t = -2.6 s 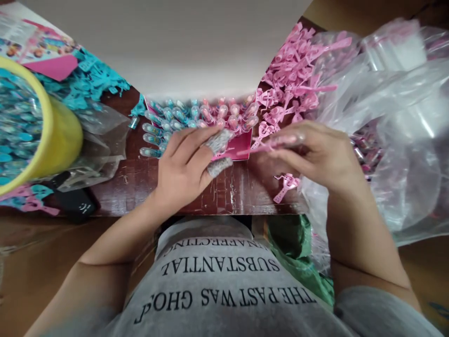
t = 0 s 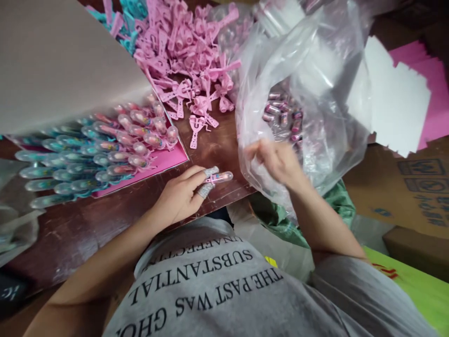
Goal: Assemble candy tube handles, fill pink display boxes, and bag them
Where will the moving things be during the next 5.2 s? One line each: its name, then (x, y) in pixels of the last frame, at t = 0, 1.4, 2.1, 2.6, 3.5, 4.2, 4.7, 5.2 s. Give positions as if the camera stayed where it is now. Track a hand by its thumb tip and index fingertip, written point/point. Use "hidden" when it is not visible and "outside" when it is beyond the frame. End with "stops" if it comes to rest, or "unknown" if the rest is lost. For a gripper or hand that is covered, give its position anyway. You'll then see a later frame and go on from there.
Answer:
pink display box with printed lid: (105, 154) (105, 154) (105, 154) (105, 154) (105, 154) (105, 154) (108, 158) (90, 181)
pink plastic crank handle: (209, 180) (180, 202) hidden hidden hidden hidden hidden hidden
clear candy tube with pink base: (222, 176) (196, 189) hidden hidden hidden hidden hidden hidden
clear candy tube with pink base: hidden (202, 203) (181, 155) (169, 152) (171, 156) (166, 155) (160, 162) hidden
left hand: (204, 187)/(217, 176) (198, 211)/(189, 206) (136, 195)/(133, 191) (134, 182)/(134, 179) (99, 193)/(102, 204) outside outside/(10, 174) outside
right hand: (257, 139)/(246, 156) (204, 202)/(214, 209) (184, 159)/(182, 150) (171, 152)/(167, 151) (168, 160)/(172, 155) (167, 159)/(170, 152) (162, 168)/(168, 159) (113, 115)/(145, 126)

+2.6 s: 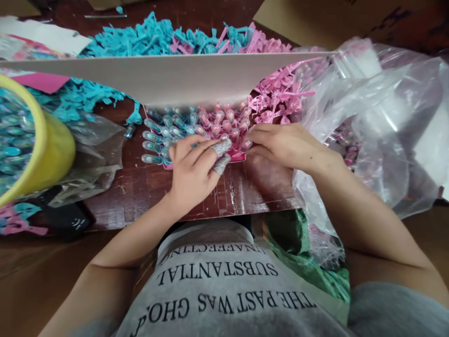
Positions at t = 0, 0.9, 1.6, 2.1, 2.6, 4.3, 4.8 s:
pink display box with printed lid: (200, 131) (200, 131) (196, 133) (192, 138) (193, 148) (195, 141) (192, 135)
clear candy tube with pink base: (246, 145) (249, 149) (240, 147) (229, 152) hidden hidden hidden
left hand: (222, 159)/(222, 157) (195, 160)/(193, 169) (132, 158)/(99, 131) (115, 152)/(128, 129) (63, 112)/(131, 118) (149, 159)/(148, 163) (127, 143)/(131, 126)
right hand: (250, 146)/(242, 144) (248, 150)/(246, 149) (244, 150)/(242, 146) (232, 157)/(233, 152) (251, 104)/(246, 120) (238, 154)/(243, 159) (262, 143)/(250, 122)

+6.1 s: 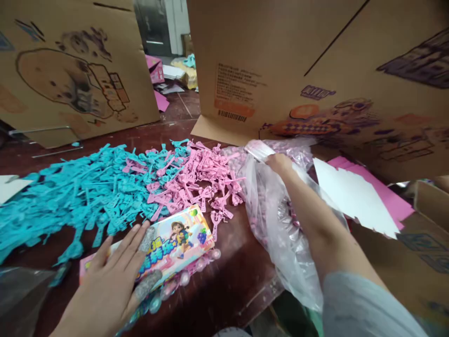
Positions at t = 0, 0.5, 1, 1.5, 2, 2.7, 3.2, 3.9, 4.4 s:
pink display box with printed lid: (158, 255) (161, 258) (161, 275) stops
left hand: (145, 271)/(153, 245) (144, 270)/(142, 227) unknown
right hand: (265, 156)/(268, 156) (272, 142)/(276, 146) unknown

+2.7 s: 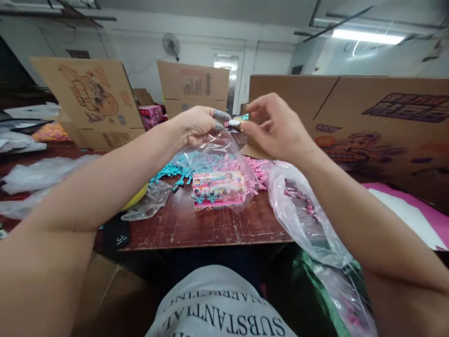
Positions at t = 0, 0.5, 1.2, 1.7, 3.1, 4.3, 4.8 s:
pink display box with printed lid: (219, 189) (219, 189) (219, 189) (219, 189) (219, 189) (219, 224) (219, 231)
clear plastic packaging bag: (221, 164) (212, 191) (211, 138) (221, 155) (216, 234) (221, 270) (220, 272)
left hand: (225, 131)/(232, 125) (193, 157)/(199, 149) unknown
right hand: (245, 123)/(244, 111) (213, 168)/(218, 170) (255, 112)/(250, 112) (217, 150)/(200, 115) (258, 197)/(264, 201) (249, 251)/(258, 260) (264, 261)/(260, 265)

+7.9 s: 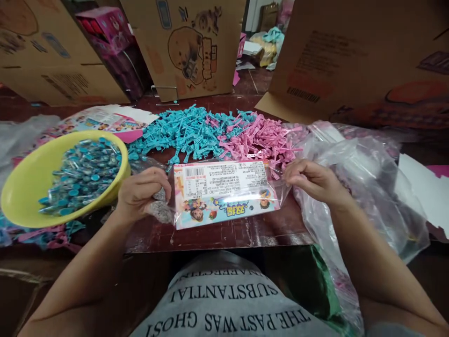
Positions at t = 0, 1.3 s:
pink display box with printed lid: (224, 192) (231, 203)
clear plastic packaging bag: (223, 190) (228, 199)

